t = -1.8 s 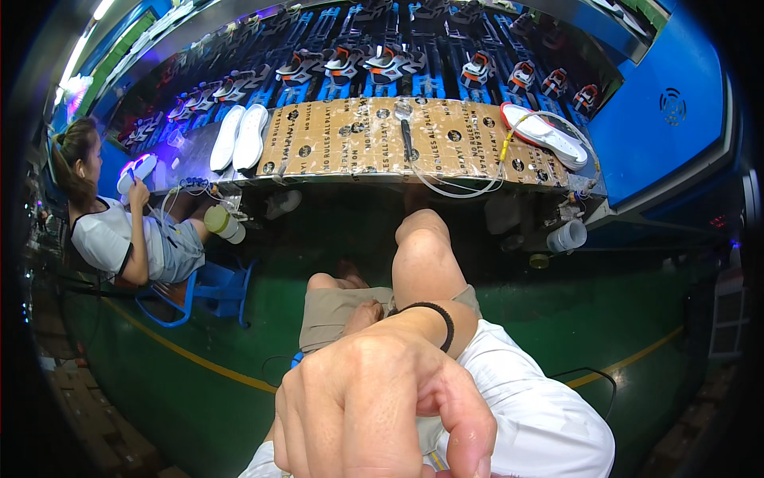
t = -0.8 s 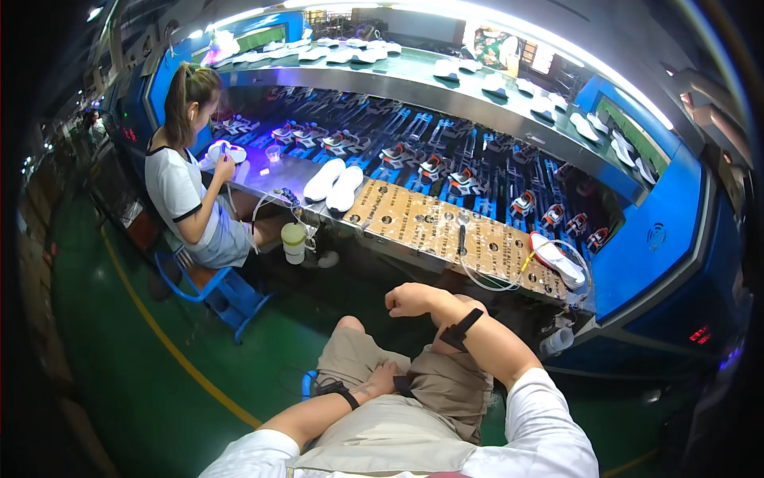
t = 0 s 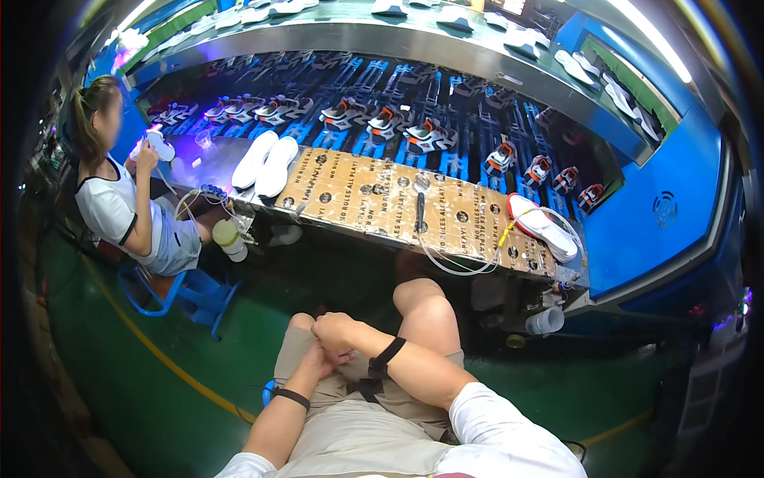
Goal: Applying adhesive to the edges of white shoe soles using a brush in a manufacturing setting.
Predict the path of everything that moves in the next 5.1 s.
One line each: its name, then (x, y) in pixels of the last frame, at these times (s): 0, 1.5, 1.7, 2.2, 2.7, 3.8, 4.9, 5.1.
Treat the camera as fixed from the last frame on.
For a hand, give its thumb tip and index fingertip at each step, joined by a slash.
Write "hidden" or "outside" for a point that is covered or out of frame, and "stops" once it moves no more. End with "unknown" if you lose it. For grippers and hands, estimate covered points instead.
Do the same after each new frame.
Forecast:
left hand: (330, 331)/(344, 330) (293, 351)/(289, 348) (289, 379)/(288, 376) (287, 423)/(290, 422) (311, 365)/(291, 340) (347, 352)/(343, 349) (360, 374)/(347, 370) (363, 370)/(350, 366)
right hand: (329, 340)/(326, 336) (317, 361)/(312, 357) (321, 393)/(316, 393) (347, 398)/(346, 398) (353, 319)/(342, 310) (389, 287)/(387, 289) (403, 291)/(404, 284) (414, 287)/(418, 279)

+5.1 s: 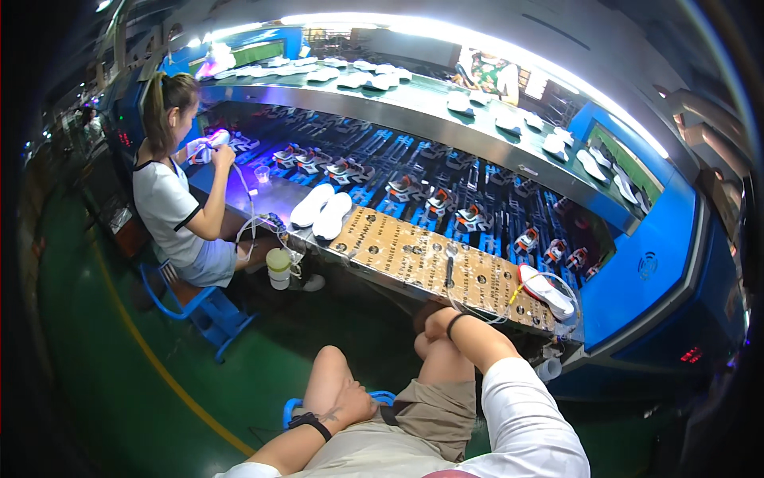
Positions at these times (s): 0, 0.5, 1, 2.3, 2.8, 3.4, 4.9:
right hand: (428, 339)/(431, 334) (420, 338)/(422, 334) stops

